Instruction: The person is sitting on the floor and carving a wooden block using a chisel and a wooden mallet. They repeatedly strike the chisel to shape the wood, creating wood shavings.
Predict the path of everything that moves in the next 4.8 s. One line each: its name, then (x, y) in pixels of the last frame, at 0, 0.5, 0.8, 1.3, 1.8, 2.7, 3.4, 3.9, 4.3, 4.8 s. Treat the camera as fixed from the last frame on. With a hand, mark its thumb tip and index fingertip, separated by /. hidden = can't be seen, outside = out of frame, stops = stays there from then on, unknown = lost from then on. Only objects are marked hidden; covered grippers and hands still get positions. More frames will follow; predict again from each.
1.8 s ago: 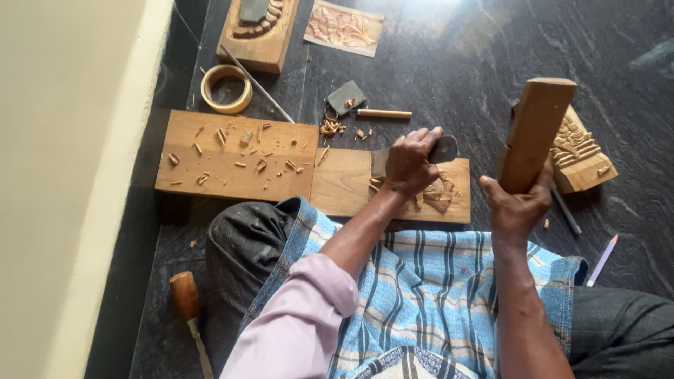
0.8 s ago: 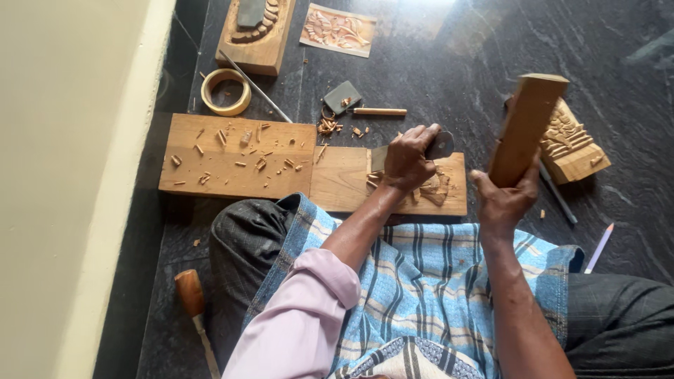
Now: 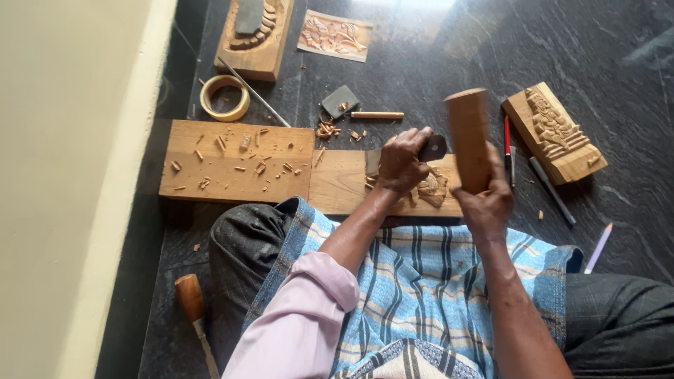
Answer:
rectangular wooden mallet: (471, 145) (544, 128) (476, 137) (491, 136) (523, 130) (479, 143) (498, 140) (489, 140) (491, 135) (434, 133)
flat metal chisel blade: (408, 155) (409, 154) (408, 149) (404, 149) (413, 155) (405, 161) (334, 94) (376, 132) (381, 141) (381, 149)
left hand: (424, 152)/(429, 129) (441, 149)/(447, 128) (423, 146)/(431, 123) (417, 144)/(426, 120) (440, 145)/(437, 126) (419, 157)/(428, 134) (345, 92)/(349, 73) (394, 138)/(396, 130) (393, 147)/(397, 145) (395, 158)/(395, 150)
right hand: (454, 185)/(493, 144) (490, 167)/(544, 139) (461, 175)/(501, 137) (458, 176)/(507, 139) (475, 169)/(516, 146) (459, 184)/(503, 145) (462, 181)/(503, 148) (459, 185)/(507, 142) (468, 178)/(521, 134) (456, 166)/(480, 138)

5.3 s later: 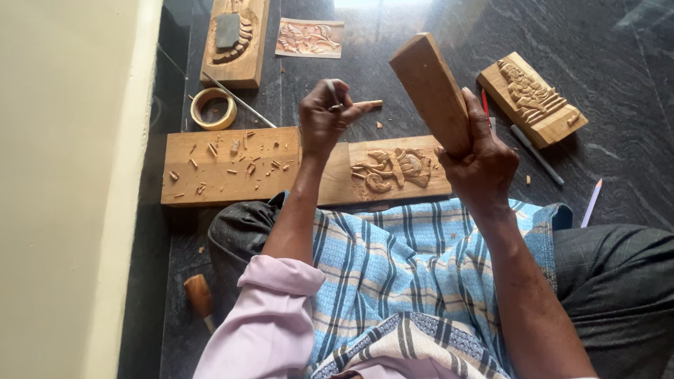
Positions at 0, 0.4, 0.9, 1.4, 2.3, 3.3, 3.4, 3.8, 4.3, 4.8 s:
rectangular wooden mallet: (435, 97) (437, 93) (436, 58) (408, 52) (460, 73) (395, 79) (387, 85) (441, 68) (415, 64) (383, 94)
flat metal chisel blade: (334, 102) (353, 114) (351, 114) (348, 116) (353, 113) (353, 117) (352, 116) (347, 113) (355, 118) (352, 121)
left hand: (361, 99)/(351, 94) (379, 121)/(363, 106) (365, 116)/(357, 108) (360, 120)/(355, 112) (379, 123)/(363, 113) (377, 126)/(364, 114) (375, 126)/(363, 115) (374, 115)/(352, 115) (380, 132)/(365, 117) (374, 135)/(360, 118)
right hand: (438, 146)/(472, 90) (440, 141)/(475, 86) (425, 112)/(471, 55) (413, 87)/(436, 47) (440, 130)/(490, 79) (417, 107)/(425, 68) (416, 110)/(425, 71) (434, 116)/(480, 62) (412, 103)/(448, 56) (412, 114)/(415, 79)

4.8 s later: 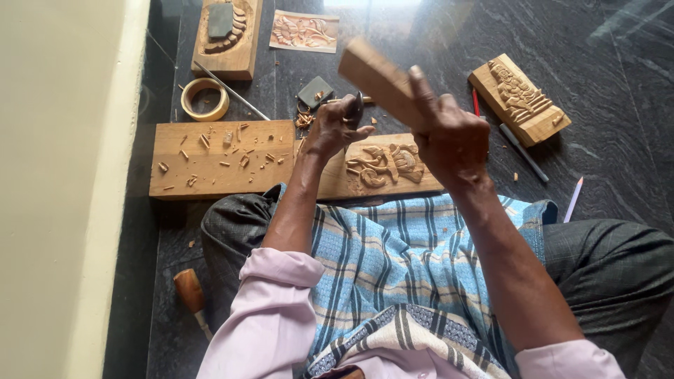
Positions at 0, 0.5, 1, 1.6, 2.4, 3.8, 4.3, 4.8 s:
rectangular wooden mallet: (385, 87) (427, 82) (422, 76) (416, 90) (425, 89) (389, 101) (428, 90) (438, 88)
flat metal chisel blade: (352, 116) (333, 93) (356, 119) (344, 112) (355, 122) (354, 139) (334, 107) (348, 117)
left hand: (373, 130)/(359, 112) (364, 95)/(351, 96) (379, 134)/(363, 118) (366, 108)/(360, 103) (376, 141)/(360, 122) (374, 152)/(361, 136) (361, 111)/(352, 100) (372, 126)/(361, 114)
right hand: (413, 109)/(419, 73) (420, 134)/(464, 81) (415, 120)/(462, 78) (419, 131)/(457, 90) (418, 134)/(464, 82) (415, 130)/(425, 100) (429, 134)/(469, 90) (432, 132)/(485, 85)

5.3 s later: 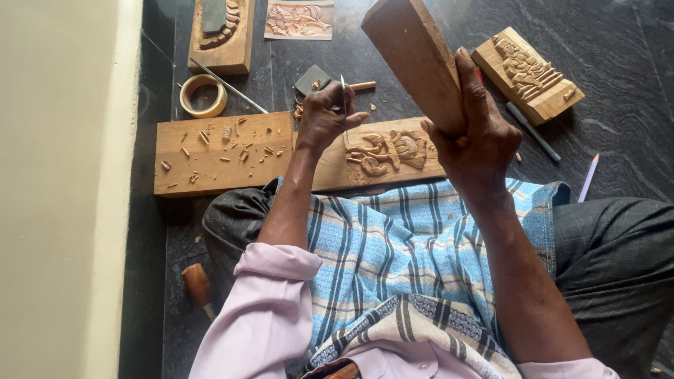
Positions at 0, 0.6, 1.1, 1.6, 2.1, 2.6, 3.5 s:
rectangular wooden mallet: (419, 68) (380, 91) (389, 77) (433, 62) (409, 71) (378, 88) (396, 69)
flat metal chisel blade: (343, 106) (347, 117) (349, 119) (345, 112) (347, 116) (349, 124) (349, 117)
left hand: (367, 113)/(354, 104) (362, 121)/(353, 108) (370, 124)/(358, 116) (368, 121)/(352, 110) (369, 126)/(352, 115) (372, 139)/(352, 125) (370, 133)/(351, 119)
right hand: (419, 116)/(464, 61) (408, 113)/(411, 72) (413, 109)/(429, 73) (436, 103)/(484, 52) (411, 108)/(458, 60) (405, 118)/(413, 86) (411, 109)/(435, 71)

